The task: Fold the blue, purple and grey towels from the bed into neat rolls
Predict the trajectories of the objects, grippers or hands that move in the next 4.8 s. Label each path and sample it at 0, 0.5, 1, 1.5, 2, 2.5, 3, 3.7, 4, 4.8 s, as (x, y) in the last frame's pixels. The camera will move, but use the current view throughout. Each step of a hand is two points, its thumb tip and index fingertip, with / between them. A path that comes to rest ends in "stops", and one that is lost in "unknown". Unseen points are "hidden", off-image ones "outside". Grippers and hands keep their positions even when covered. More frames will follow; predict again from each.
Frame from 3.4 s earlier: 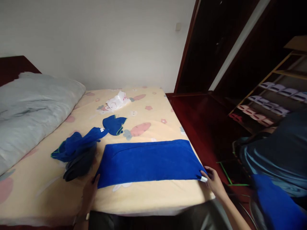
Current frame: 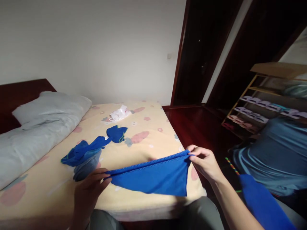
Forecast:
large blue towel: (156, 175) (158, 181) (153, 166) (153, 170) (153, 169) (153, 171) (153, 172) (153, 171) (152, 168) (154, 172)
left hand: (110, 177)/(106, 178) (129, 156)/(128, 155) (138, 171)/(134, 176) (136, 188)/(131, 191) (147, 192)/(148, 183) (137, 202)/(141, 192) (132, 196)/(136, 192) (132, 194)/(135, 189) (130, 192)/(133, 188) (134, 190)/(134, 186)
right hand: (189, 158)/(191, 157) (182, 154)/(186, 154) (172, 167)/(174, 170) unknown

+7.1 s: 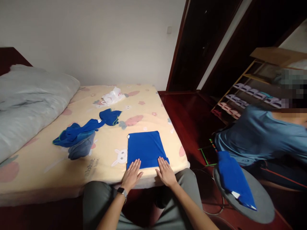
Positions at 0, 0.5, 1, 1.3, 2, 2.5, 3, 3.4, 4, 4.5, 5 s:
left hand: (143, 172)/(142, 161) (129, 171)/(133, 165) (127, 169)/(132, 164) (126, 174)/(132, 170) (126, 165)/(128, 159) (129, 167)/(130, 158) (141, 171)/(142, 161) (145, 172)/(146, 160) (130, 168)/(135, 161) (127, 164)/(131, 159) (128, 159)/(129, 154)
right hand: (156, 169)/(157, 158) (166, 166)/(163, 158) (169, 164)/(163, 159) (172, 169)/(164, 164) (169, 158)/(166, 156) (168, 160)/(167, 155) (158, 167)/(157, 157) (146, 171)/(145, 160) (164, 165)/(160, 156) (168, 162)/(163, 157) (167, 154)/(164, 151)

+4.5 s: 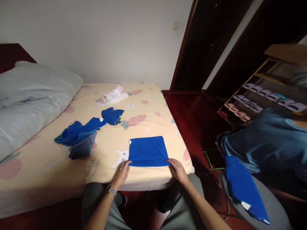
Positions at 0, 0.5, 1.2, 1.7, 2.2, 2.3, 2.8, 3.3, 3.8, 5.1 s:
large blue towel: (148, 152) (148, 151) (148, 150) (147, 151) (148, 154) (148, 155) (148, 154) (149, 151) (148, 152) (148, 145)
left hand: (128, 166)/(132, 161) (129, 161)/(130, 156) (139, 166)/(144, 157) (137, 165)/(139, 155) (127, 165)/(132, 161) (128, 165)/(132, 161) (129, 158)/(131, 153) (144, 163)/(148, 153) (133, 162)/(137, 154) (145, 149)/(146, 141)
right hand: (171, 165)/(166, 160) (171, 157)/(167, 154) (159, 162)/(156, 153) (162, 163)/(159, 153) (169, 161)/(166, 156) (170, 161)/(167, 157) (168, 156)/(166, 152) (153, 164)/(149, 154) (166, 160)/(161, 152) (149, 150)/(147, 141)

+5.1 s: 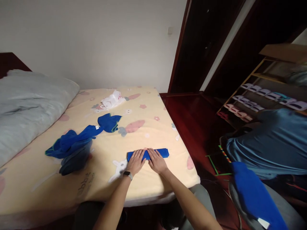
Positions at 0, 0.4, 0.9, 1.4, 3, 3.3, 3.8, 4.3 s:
small blue towel with green trim: (109, 123) (109, 123) (109, 123) (109, 123) (128, 150) (141, 186) outside (155, 217)
large blue towel: (148, 154) (148, 154) (146, 154) (159, 129) (161, 130) stops
left hand: (145, 158)/(146, 149) (136, 161)/(137, 151) (129, 160)/(134, 152) (142, 133)/(147, 128) (127, 164)/(127, 161) (142, 198)/(142, 189) (152, 225)/(151, 207) (113, 196)/(117, 189)
right hand: (149, 160)/(147, 149) (162, 157)/(159, 148) (164, 154)/(158, 149) (176, 129)/(170, 123) (165, 185)/(161, 179) (149, 206)/(147, 198) outside/(159, 226) (199, 200)/(194, 197)

